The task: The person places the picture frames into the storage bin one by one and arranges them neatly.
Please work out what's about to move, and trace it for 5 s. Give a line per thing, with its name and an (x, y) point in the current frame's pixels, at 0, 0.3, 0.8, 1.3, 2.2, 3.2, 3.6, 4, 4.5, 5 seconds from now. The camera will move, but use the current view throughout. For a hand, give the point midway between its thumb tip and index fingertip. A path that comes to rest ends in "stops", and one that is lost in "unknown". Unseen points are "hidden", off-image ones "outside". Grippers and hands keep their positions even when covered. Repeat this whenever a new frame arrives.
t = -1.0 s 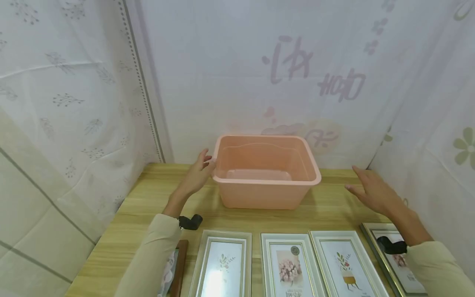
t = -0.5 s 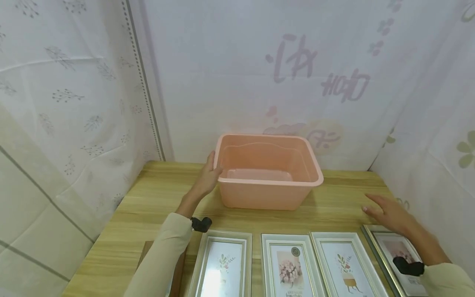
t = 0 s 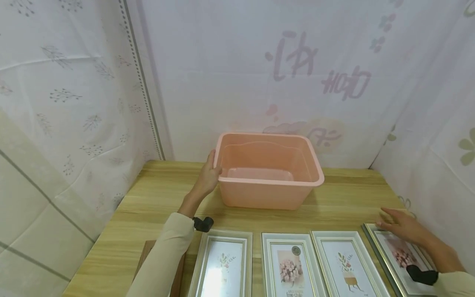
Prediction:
gold picture frame with blue sides and pink bouquet print: (402, 258) (402, 258) (404, 259) (403, 253) (399, 228) (384, 184) (371, 159) (361, 130) (334, 127) (314, 133)
right hand: (378, 216) (382, 223) (393, 232) (396, 225) (404, 196) (402, 159) (395, 135) (394, 110) (362, 107) (331, 114)

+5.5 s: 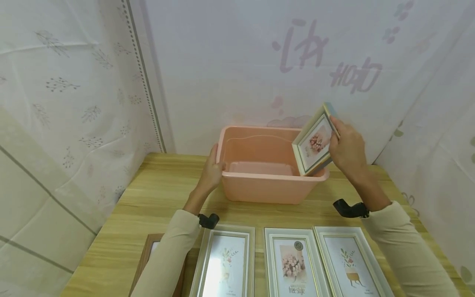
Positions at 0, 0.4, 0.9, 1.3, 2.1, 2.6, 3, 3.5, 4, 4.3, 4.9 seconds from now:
gold picture frame with blue sides and pink bouquet print: (315, 143) (311, 148) (305, 156) (303, 159) (306, 159) stops
white picture frame with deer print: (351, 269) (351, 269) (351, 269) (351, 269) (351, 269) (351, 269) (351, 269) (351, 269) (352, 268) (354, 260) (357, 222)
right hand: (331, 123) (322, 130) (312, 139) (310, 143) (312, 147) (335, 182) (335, 215) (340, 236) (342, 236) (345, 229) (364, 194)

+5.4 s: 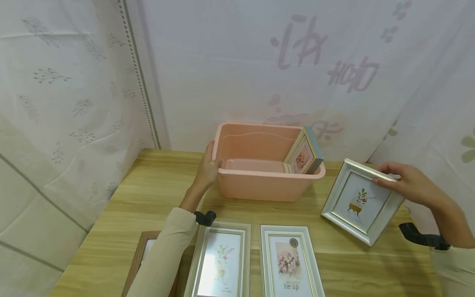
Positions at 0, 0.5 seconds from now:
white picture frame with deer print: (361, 202) (371, 167)
right hand: (372, 180) (390, 138)

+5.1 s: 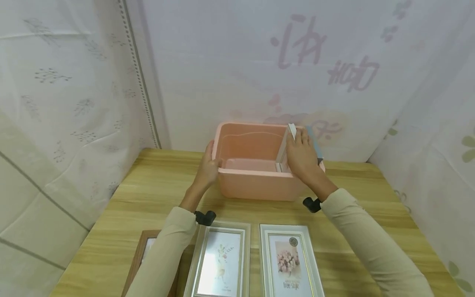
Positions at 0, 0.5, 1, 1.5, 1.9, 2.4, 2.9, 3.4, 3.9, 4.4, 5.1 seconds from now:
white picture frame with deer print: (285, 153) (290, 153) (292, 153) (295, 154) stops
right hand: (285, 143) (294, 142) (294, 143) (302, 144) (316, 152) (315, 170) (309, 190) (295, 209) (287, 222) (285, 233) (284, 225)

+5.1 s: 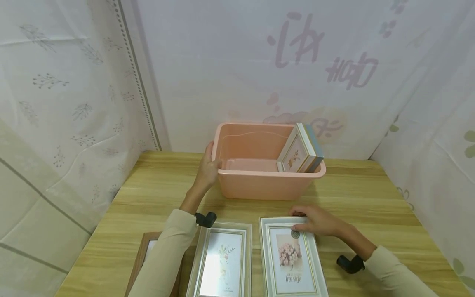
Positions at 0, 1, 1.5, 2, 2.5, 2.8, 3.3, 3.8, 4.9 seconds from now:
white picture frame with pink bouquet print and round sticker: (291, 257) (295, 234) (295, 209) (296, 181) (295, 155) (294, 139) (295, 130) (298, 127) (282, 144)
right hand: (285, 225) (295, 202) (302, 177) (310, 153) (316, 132) (319, 120) (322, 111) (319, 111) (291, 130)

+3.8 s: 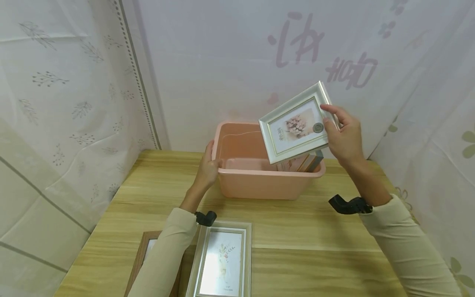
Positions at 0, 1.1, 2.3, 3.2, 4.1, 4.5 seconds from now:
white picture frame with pink bouquet print and round sticker: (298, 126) (283, 143) (279, 151) (280, 151) (289, 143) (288, 152)
right hand: (319, 111) (291, 129) (278, 143) (284, 151) (267, 151) (255, 174)

